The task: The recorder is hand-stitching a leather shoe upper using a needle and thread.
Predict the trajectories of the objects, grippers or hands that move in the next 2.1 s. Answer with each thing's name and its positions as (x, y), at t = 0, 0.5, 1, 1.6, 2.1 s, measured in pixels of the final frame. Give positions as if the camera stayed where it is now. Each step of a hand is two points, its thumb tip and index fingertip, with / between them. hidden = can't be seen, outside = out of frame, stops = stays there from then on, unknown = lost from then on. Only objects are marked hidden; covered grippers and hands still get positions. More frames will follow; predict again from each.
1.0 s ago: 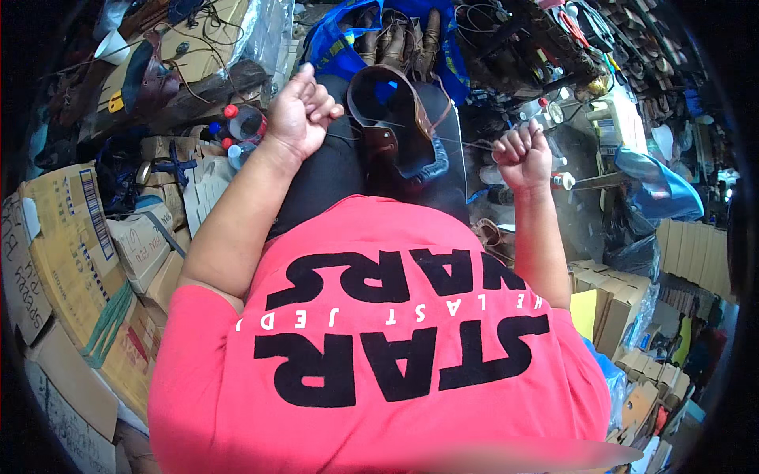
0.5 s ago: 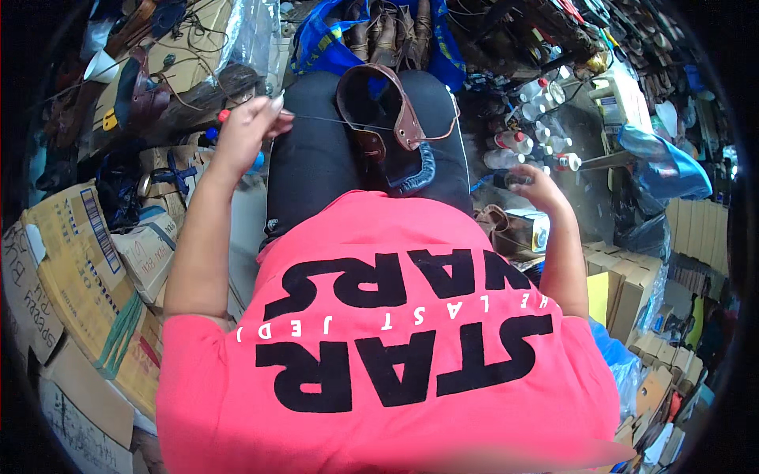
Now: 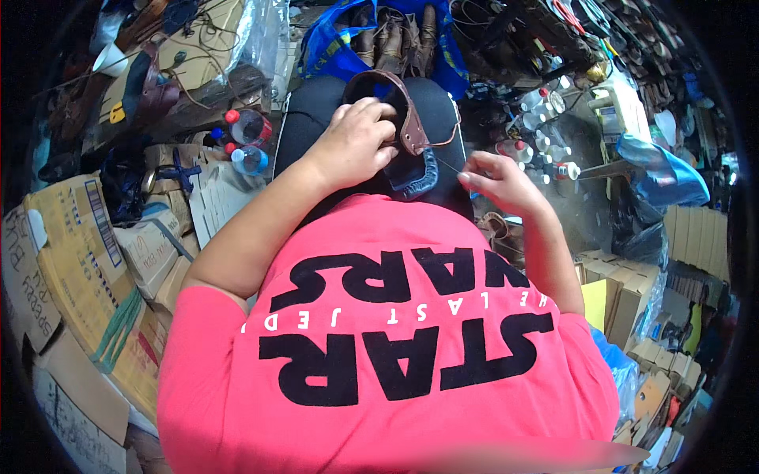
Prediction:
dark thread with needle: (444, 162) (443, 158) (463, 148) (398, 181) (370, 114)
left hand: (387, 151)/(386, 136) (448, 116)/(432, 109) (428, 161)/(467, 130) (359, 222)/(325, 216) (308, 68)/(280, 81)
right hand: (460, 178)/(466, 177) (441, 188)/(427, 181) (481, 153)/(462, 161) (444, 191)/(432, 181) (471, 185)/(482, 206)

